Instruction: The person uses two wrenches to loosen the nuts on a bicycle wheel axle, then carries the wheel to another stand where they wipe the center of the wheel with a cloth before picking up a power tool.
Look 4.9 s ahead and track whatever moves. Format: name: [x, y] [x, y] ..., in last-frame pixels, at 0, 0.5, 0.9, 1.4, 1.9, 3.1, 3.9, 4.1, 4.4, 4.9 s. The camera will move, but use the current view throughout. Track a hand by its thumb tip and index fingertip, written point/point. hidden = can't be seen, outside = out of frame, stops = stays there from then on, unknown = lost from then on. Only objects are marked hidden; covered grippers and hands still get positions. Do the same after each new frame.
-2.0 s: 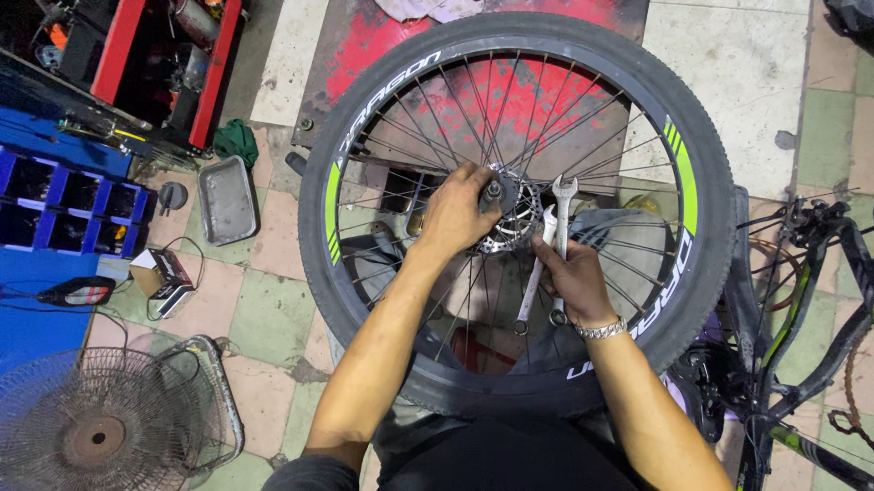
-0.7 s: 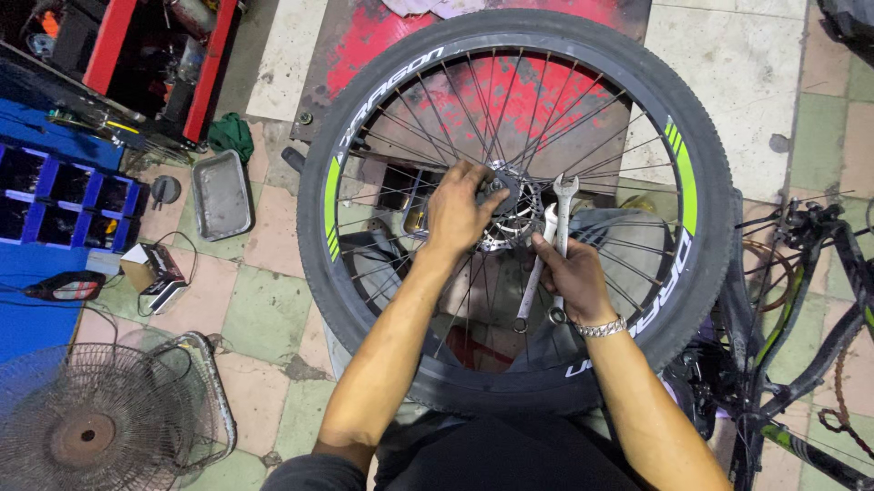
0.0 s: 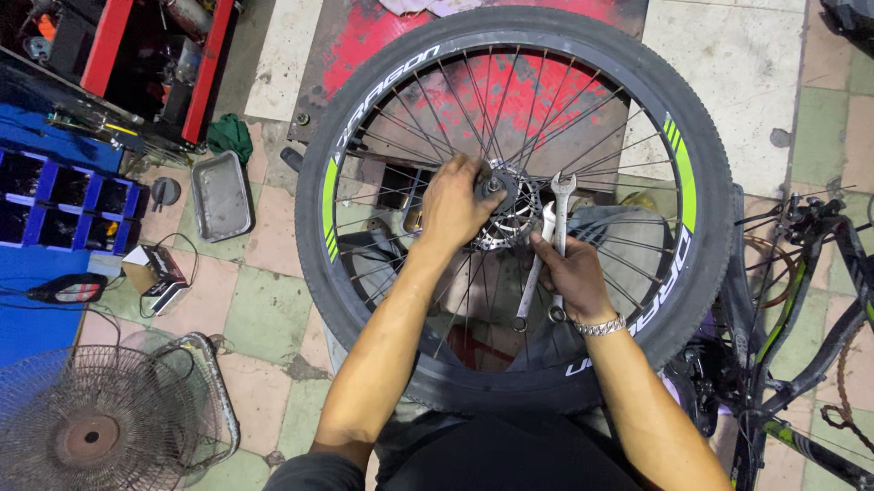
shorter silver combination wrench: [534, 267] [535, 269] [534, 268] [536, 266] [537, 267] [531, 267] [469, 236] [458, 222] [450, 208] [451, 213]
longer silver combination wrench: [560, 245] [560, 246] [560, 246] [562, 244] [563, 245] [551, 246] [560, 169] [527, 153] [511, 166] [504, 168]
left hand: [498, 198]/[487, 164] [484, 206]/[480, 179] [490, 193]/[473, 182] [494, 183]/[502, 169] [496, 190]/[499, 171] [490, 200]/[483, 174] [455, 249]/[458, 259] [448, 229]/[453, 240] [444, 211]/[437, 211] [450, 222]/[439, 217]
right hand: [535, 238]/[534, 257] [534, 238]/[533, 256] [536, 237]/[534, 254] [535, 237]/[534, 255] [533, 237]/[533, 254] [517, 245]/[525, 255] [528, 173]/[543, 177] [497, 164]/[528, 164] [492, 176]/[521, 172] [497, 181]/[512, 171]

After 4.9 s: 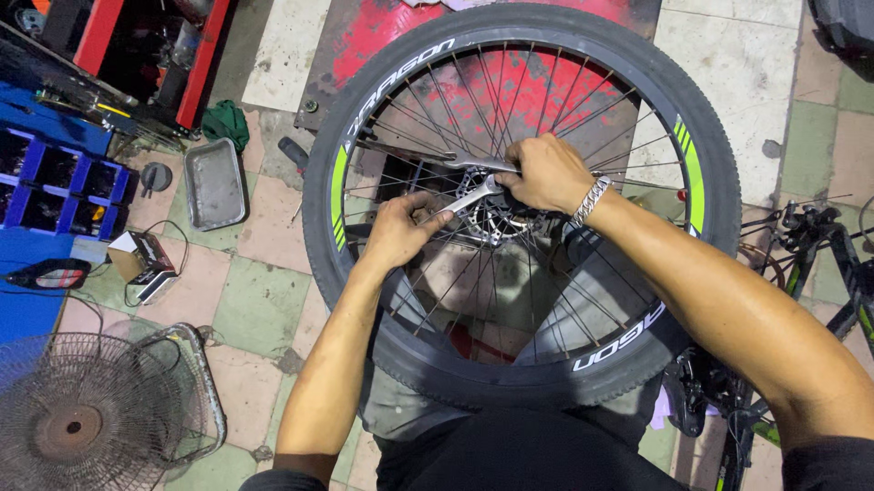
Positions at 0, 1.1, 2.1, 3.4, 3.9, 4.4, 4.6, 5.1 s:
shorter silver combination wrench: [451, 209] [490, 127] [503, 241] [536, 261] [551, 182] [511, 147] [510, 151] [508, 165]
longer silver combination wrench: [505, 166] [509, 170] [547, 227] [552, 241] [559, 180] [526, 156] [527, 159] [525, 170]
left hand: [449, 218]/[438, 212] [484, 133]/[495, 114] [498, 264]/[494, 231] [505, 172]/[493, 154] [508, 176]/[493, 154] [500, 180]/[489, 150] [501, 185]/[494, 149] [497, 186]/[504, 158]
right hand: [499, 179]/[513, 170] [511, 180]/[511, 170] [519, 219]/[513, 239] [531, 231]/[525, 256] [525, 176]/[528, 188] [497, 166]/[510, 157] [499, 165]/[510, 159] [508, 174]/[512, 166]

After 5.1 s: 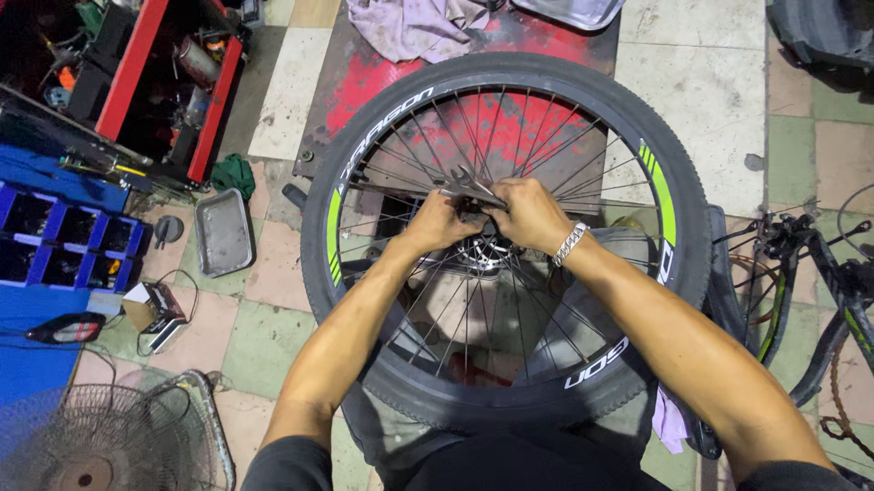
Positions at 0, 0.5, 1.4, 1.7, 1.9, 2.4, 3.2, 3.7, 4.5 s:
shorter silver combination wrench: [489, 202] [531, 215] [534, 226] [522, 275] [502, 295] [423, 246] [430, 222] stops
longer silver combination wrench: [505, 205] [539, 215] [541, 224] [535, 264] [514, 281] [530, 294] [535, 289] [551, 225] [547, 232]
left hand: [482, 222]/[485, 195] [485, 211]/[479, 192] [484, 207]/[479, 192] [518, 295]/[519, 294] [496, 303]/[496, 304] [418, 254]/[409, 243] [435, 229]/[431, 215] stops
right hand: [490, 210]/[493, 202] [511, 216]/[521, 215] [516, 214]/[522, 222] [521, 253]/[510, 255] [500, 271]/[493, 270] [523, 274]/[507, 279] [533, 262]/[518, 270] [522, 219]/[541, 234] [565, 238]/[580, 267]

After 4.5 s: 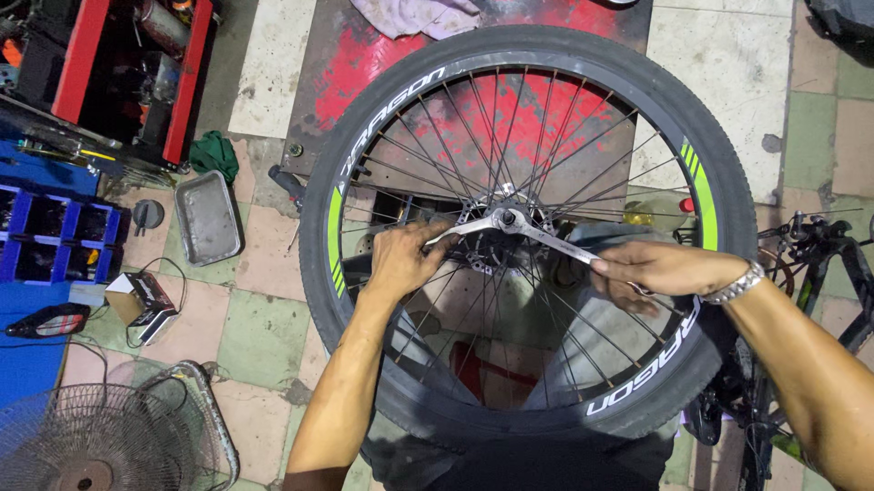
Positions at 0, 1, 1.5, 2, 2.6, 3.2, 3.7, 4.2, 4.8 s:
bicycle wheel with silver disc rotor: [527, 235] [527, 235] [527, 235] [505, 232] stops
shorter silver combination wrench: [448, 235] [445, 240] [524, 289] [536, 291] [532, 289] stops
longer silver combination wrench: [574, 251] [541, 275] [557, 258] [558, 240] [554, 240] stops
left hand: [455, 243]/[451, 225] [454, 237]/[433, 226] [513, 301]/[500, 282] [493, 207]/[487, 189] [499, 208]/[486, 200] [503, 209]/[492, 199] [491, 210]/[496, 194] [505, 207]/[483, 203] [501, 206]/[482, 204]
right hand: [595, 260]/[608, 292] [563, 296]/[563, 322] [539, 285]/[531, 290] [555, 248]/[543, 280] [549, 248]/[522, 271] [546, 250]/[529, 279] [545, 250]/[524, 273] stops

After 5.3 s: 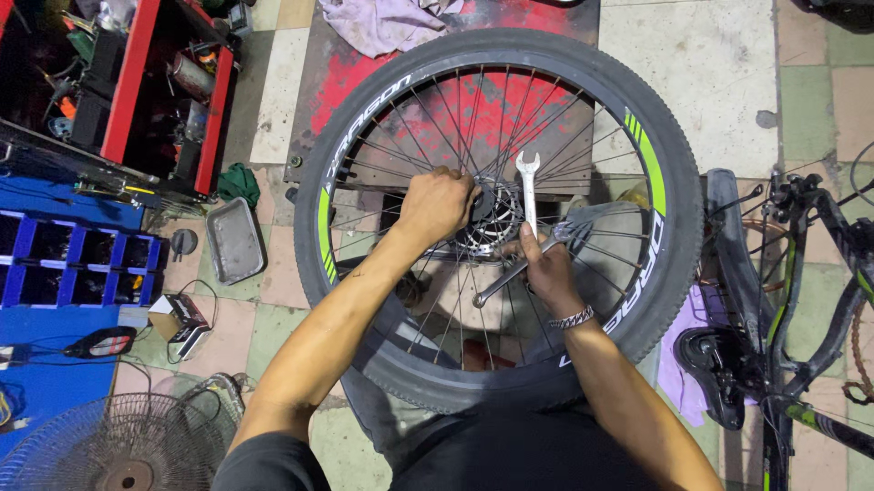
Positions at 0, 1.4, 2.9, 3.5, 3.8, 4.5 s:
bicycle wheel with silver disc rotor: [498, 221] [495, 220] [503, 270] [421, 384] [410, 384] [353, 428]
shorter silver combination wrench: [518, 269] [522, 271] [549, 308] [507, 407] [437, 376] [376, 342]
longer silver combination wrench: [531, 220] [531, 223] [562, 251] [474, 350] [398, 348] [354, 322]
small metal axle nut: hidden hidden [478, 239] [392, 387] [363, 397] hidden
left hand: [477, 193]/[462, 192] [472, 200]/[465, 188] [477, 327]/[446, 297] [458, 462]/[430, 448] [430, 424]/[419, 418] [376, 423]/[388, 432]
right hand: [525, 226]/[509, 253] [525, 232]/[515, 252] [549, 262]/[549, 291] [482, 367]/[497, 391] [402, 360]/[432, 370] [351, 322]/[366, 335]

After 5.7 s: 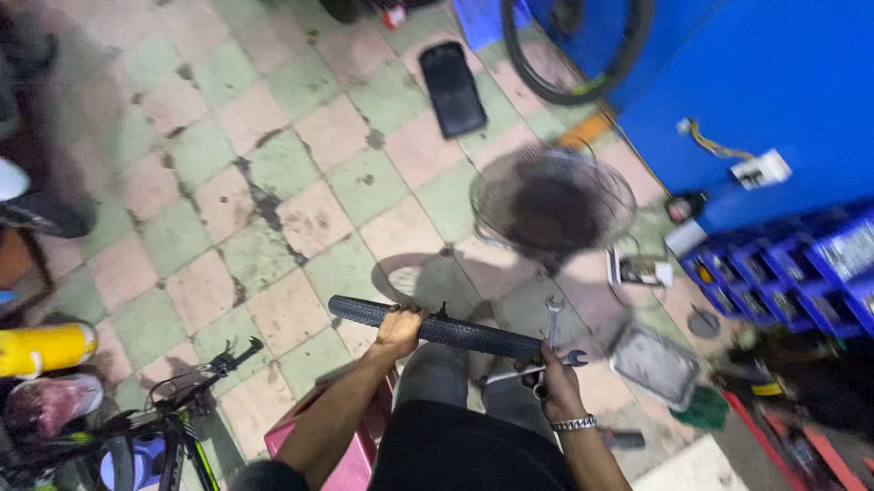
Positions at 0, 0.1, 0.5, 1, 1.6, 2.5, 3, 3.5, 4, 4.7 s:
bicycle wheel with silver disc rotor: [440, 327] [430, 324] [446, 307] [331, 340] [356, 264] [320, 246] [330, 250] stops
shorter silver combination wrench: [533, 370] [527, 371] [558, 296] [469, 320] [459, 301] [385, 356] [443, 316] [501, 219] [514, 204] [577, 177]
longer silver combination wrench: [549, 344] [542, 341] [558, 264] [460, 290] [458, 272] [402, 325] [448, 305] [509, 213] [522, 203] [586, 177]
black bicycle wheel with green decals: [574, 16] [574, 16] [574, 16] [574, 16] [574, 16] [574, 16] [574, 16] [574, 16] [641, 30] outside
left hand: [418, 341]/[426, 321] [409, 340]/[418, 317] [428, 335]/[431, 306] [316, 357]/[322, 334] [348, 266]/[351, 253] [344, 264]/[338, 236] [402, 287]/[408, 283] [508, 132]/[513, 117] [608, 46]/[628, 4] [616, 17]/outside
right hand: [544, 344]/[533, 357] [537, 341]/[526, 359] [550, 261]/[551, 282] [455, 287]/[460, 303] [455, 269]/[454, 284] [398, 322]/[390, 337] [454, 292]/[444, 304] [504, 210]/[489, 219] [516, 199]/[501, 202] [581, 170]/[557, 173]

